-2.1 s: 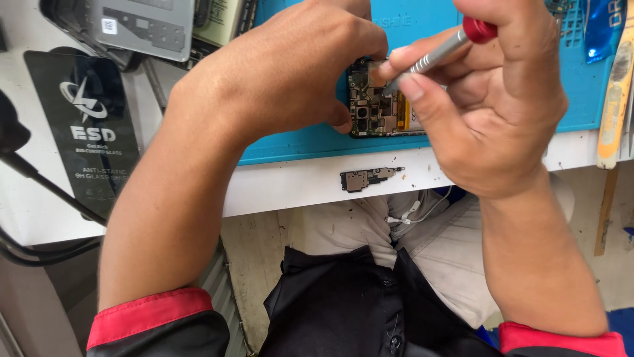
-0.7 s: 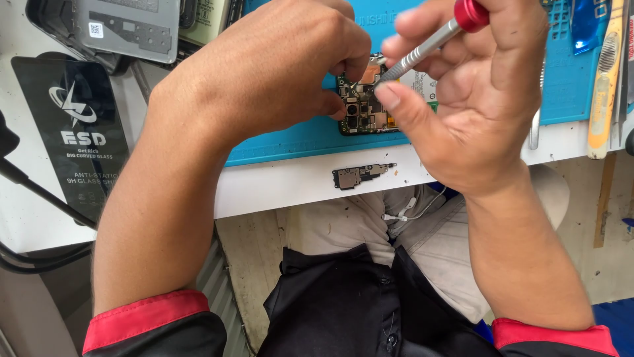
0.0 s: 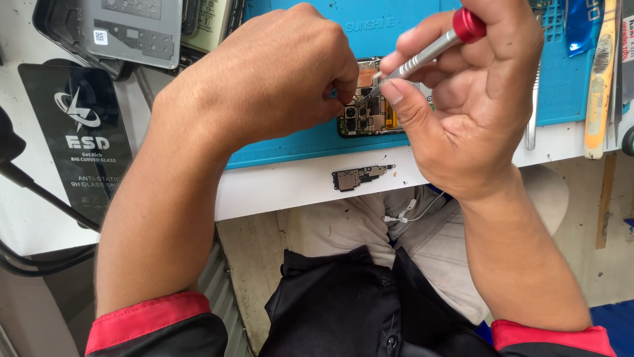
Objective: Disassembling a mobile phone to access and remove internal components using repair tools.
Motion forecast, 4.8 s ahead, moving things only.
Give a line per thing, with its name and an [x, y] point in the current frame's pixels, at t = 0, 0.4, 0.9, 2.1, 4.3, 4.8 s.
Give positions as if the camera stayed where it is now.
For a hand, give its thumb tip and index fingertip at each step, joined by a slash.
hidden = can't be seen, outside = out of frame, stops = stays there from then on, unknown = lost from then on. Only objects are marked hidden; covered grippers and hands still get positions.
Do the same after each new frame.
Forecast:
silver precision screwdriver with red cap: [424, 56] [433, 55] [434, 55] [491, 70] [495, 99] [424, 97]
left hand: [324, 92]/[303, 102] [327, 92]/[333, 104] [330, 91]/[335, 104] [343, 96]/[327, 102] [338, 17]/[304, 18] [334, 41]/[307, 47]
right hand: [387, 79]/outside [403, 72]/outside [405, 71]/outside [461, 77]/[573, 12] [460, 107]/[587, 57] [403, 100]/[483, 39]

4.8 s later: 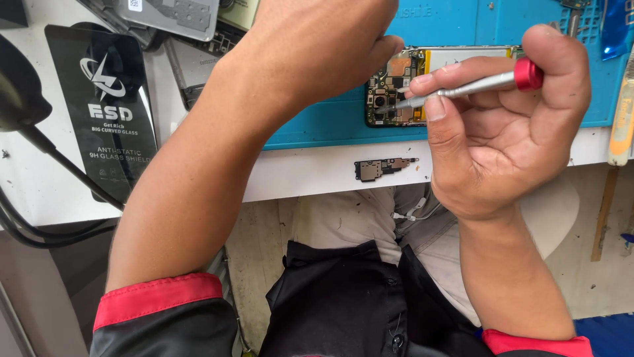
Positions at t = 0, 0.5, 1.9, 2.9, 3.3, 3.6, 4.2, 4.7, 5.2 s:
silver precision screwdriver with red cap: [464, 90] [461, 86] [435, 79] [455, 77] [437, 90] [446, 83] [465, 82] [475, 86] [472, 88]
left hand: [364, 31]/[339, 35] [370, 33]/[345, 30] [364, 37]/[333, 39] [363, 34]/[332, 40] [379, 46]/[331, 45] [385, 41]/[341, 55] [379, 47]/[339, 52] [381, 49]/[346, 52] [383, 53]/[344, 53]
right hand: [439, 93]/[538, 33] [436, 87]/[537, 23] [431, 79]/[461, 26] [414, 98]/[501, 24] [425, 107]/[479, 35] [433, 100]/[470, 24] [429, 89]/[515, 23] [445, 95]/[527, 25] [447, 102]/[519, 21]

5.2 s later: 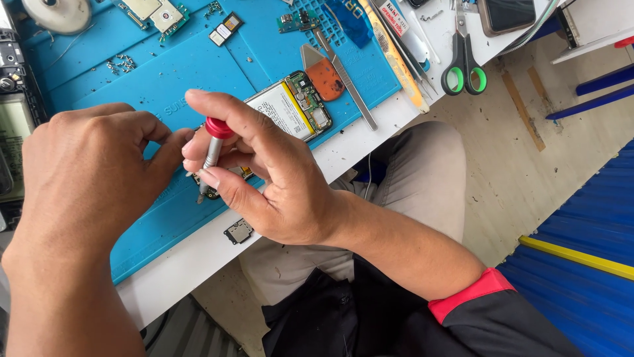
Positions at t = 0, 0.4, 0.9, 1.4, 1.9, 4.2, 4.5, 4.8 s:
silver precision screwdriver with red cap: [212, 156] [236, 143] [250, 146] [250, 146] [222, 157] [295, 119] [303, 117] [313, 116]
right hand: [208, 172]/[198, 101] [227, 164]/[232, 84] [237, 165]/[238, 97] [243, 159]/[251, 88] [247, 151]/[268, 81] [330, 99]/[344, 90] [339, 99]/[364, 82] [348, 98]/[376, 81]

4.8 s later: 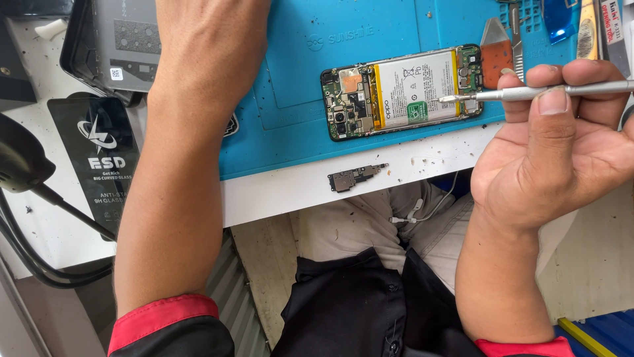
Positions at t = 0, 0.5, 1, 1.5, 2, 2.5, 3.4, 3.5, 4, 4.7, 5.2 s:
silver precision screwdriver with red cap: [540, 92] [619, 102] [567, 57] [546, 58] [548, 23] stops
opened Oppo phone with exposed battery: [401, 92] [401, 92] [399, 91] [401, 90] [415, 82] [434, 54] [432, 66] [432, 71] [427, 83] [422, 85] [421, 88]
right hand: [553, 91]/[614, 82] outside [557, 75]/[575, 35] [549, 82]/[554, 43] [446, 92]/[464, 39] [459, 77]/[480, 51] [483, 55]/[479, 65] [488, 66]/[487, 70] [572, 93]/outside [506, 92]/[539, 42] [502, 93]/[536, 46]

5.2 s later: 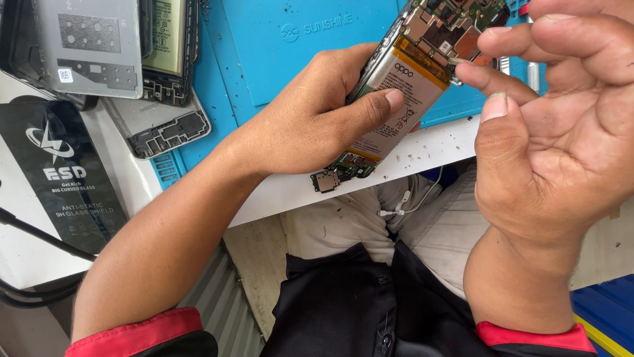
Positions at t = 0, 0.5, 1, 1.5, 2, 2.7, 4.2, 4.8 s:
left hand: [400, 95]/[412, 90] [393, 95]/[408, 91] [397, 100]/[403, 97] [396, 107]/[394, 111] [399, 100]/[406, 100] [395, 97]/[390, 105] [398, 112]/[405, 111] [397, 109]/[399, 114]
right hand: [504, 86]/[544, 33] [498, 91]/[531, 33] [494, 88]/[529, 26] [489, 94]/[538, 28] [456, 104]/[486, 60] [430, 115]/[443, 75] [466, 105]/[546, 33] [434, 124]/[473, 63]

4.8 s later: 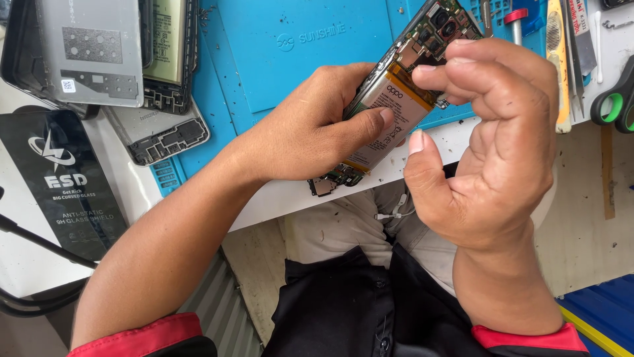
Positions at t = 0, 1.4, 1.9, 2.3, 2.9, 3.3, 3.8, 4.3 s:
opened Oppo phone with exposed battery: [401, 95] [410, 96] [411, 104] [408, 110] [407, 117] [404, 113] [402, 112] [400, 117]
left hand: [389, 115]/[391, 119] [393, 117]/[409, 112] [395, 124]/[413, 120] [395, 128]/[411, 128] [414, 152]/[381, 159] [410, 144]/[386, 153] [405, 138]/[393, 148] [405, 142]/[397, 149]
right hand: [423, 128]/[458, 70] [531, 83]/[567, 57] [502, 80]/[528, 66] [480, 64]/[498, 62] [465, 53]/[466, 57] [469, 54]/[462, 45] [462, 63]/[449, 51] [459, 73]/[453, 56]

